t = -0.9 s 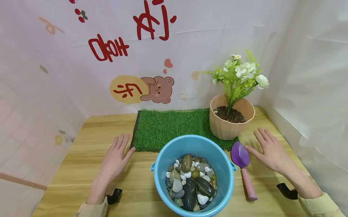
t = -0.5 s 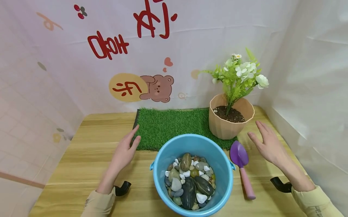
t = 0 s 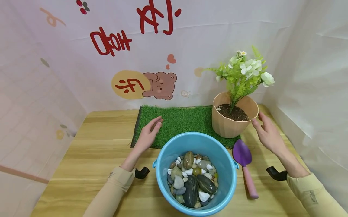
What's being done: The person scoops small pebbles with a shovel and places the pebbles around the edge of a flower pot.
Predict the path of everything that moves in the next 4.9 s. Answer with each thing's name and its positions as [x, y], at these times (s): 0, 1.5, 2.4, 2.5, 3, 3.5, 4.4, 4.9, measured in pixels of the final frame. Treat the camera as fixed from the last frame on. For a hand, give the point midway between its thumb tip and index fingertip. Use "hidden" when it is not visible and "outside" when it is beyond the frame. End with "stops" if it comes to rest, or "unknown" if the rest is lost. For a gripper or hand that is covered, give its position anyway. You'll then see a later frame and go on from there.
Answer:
peach flower pot with white flowers: [234, 114] [230, 113] [222, 110] [218, 109] [197, 112] [192, 114] stops
left hand: [161, 120] [203, 104] [204, 100] [201, 99] [180, 102] [174, 104] [173, 105] [166, 107]
right hand: [258, 113] [252, 100] [244, 94] [240, 94] [217, 98] [210, 101] [212, 102] [218, 109]

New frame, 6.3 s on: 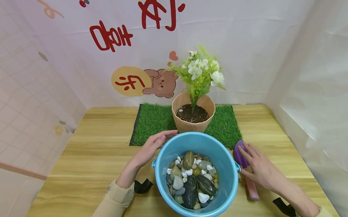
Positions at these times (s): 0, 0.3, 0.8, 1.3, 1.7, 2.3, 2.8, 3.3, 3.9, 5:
purple shovel with pink handle: [245, 167] [245, 167] [245, 165] [247, 165] [250, 163] [253, 147] [248, 135] [236, 139] [220, 152] [211, 158]
left hand: [172, 134] [176, 137] stops
right hand: [239, 159] [238, 163] [243, 169] [254, 171] [258, 170] [259, 152] [255, 141] [243, 144] [229, 156] [228, 163]

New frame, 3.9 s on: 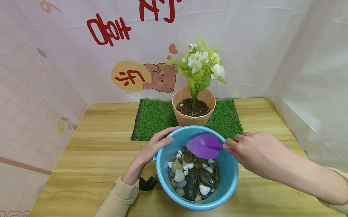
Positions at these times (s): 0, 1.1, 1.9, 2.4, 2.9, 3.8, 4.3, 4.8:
purple shovel with pink handle: [220, 146] [211, 152] [204, 152] [202, 157] [200, 159] [198, 161] [200, 161] [206, 160]
large brown oval stone: [189, 156] [189, 156] [180, 157] [174, 161] [172, 162] [171, 164] [171, 163] [174, 160]
right hand: [230, 150] [229, 157] [218, 158] [213, 161] [213, 162] [209, 166] [209, 166] [216, 165]

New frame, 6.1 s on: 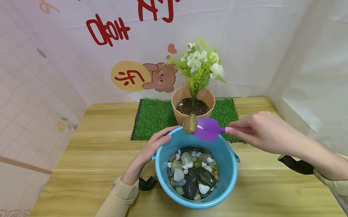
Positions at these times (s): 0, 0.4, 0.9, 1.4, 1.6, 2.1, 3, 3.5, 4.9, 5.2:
purple shovel with pink handle: [221, 130] [219, 118] [215, 110] [210, 106] [209, 104] [203, 102] [201, 106] [207, 105] [217, 115] [216, 126]
large brown oval stone: [190, 124] [190, 111] [190, 104] [189, 99] [188, 98] [185, 96] [184, 102] stops
right hand: [229, 133] [225, 120] [219, 112] [216, 109] [215, 109] [211, 107] [208, 109] [216, 107] [223, 118] [222, 129]

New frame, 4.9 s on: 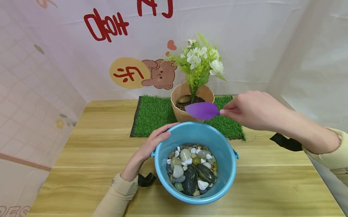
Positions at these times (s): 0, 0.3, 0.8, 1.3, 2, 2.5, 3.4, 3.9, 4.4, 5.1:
purple shovel with pink handle: [217, 112] [216, 123] [214, 142] [212, 156] [203, 159] [200, 164] [197, 165] [196, 158] [197, 157] [208, 149]
pale gray rounded pebble: [178, 172] [178, 172] [178, 172] [178, 172] [178, 172] [175, 172] [173, 172] [171, 163] [170, 163] [177, 151]
right hand: [223, 115] [222, 127] [226, 149] [225, 159] [218, 162] [211, 168] [207, 168] [208, 162] [208, 161] [217, 154]

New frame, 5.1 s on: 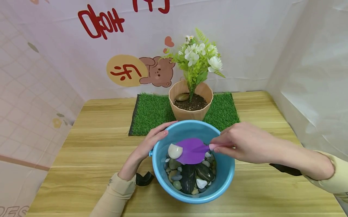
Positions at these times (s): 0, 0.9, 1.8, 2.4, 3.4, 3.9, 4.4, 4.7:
purple shovel with pink handle: [207, 148] [220, 118] [228, 98] [227, 97] [223, 94] [221, 92] [217, 91] [215, 90]
pale gray rounded pebble: [175, 151] [190, 114] [202, 93] [203, 92] [202, 89] [201, 88] [199, 88] [198, 89]
right hand: [215, 153] [227, 120] [234, 101] [233, 99] [229, 95] [229, 96] [226, 93] [223, 92]

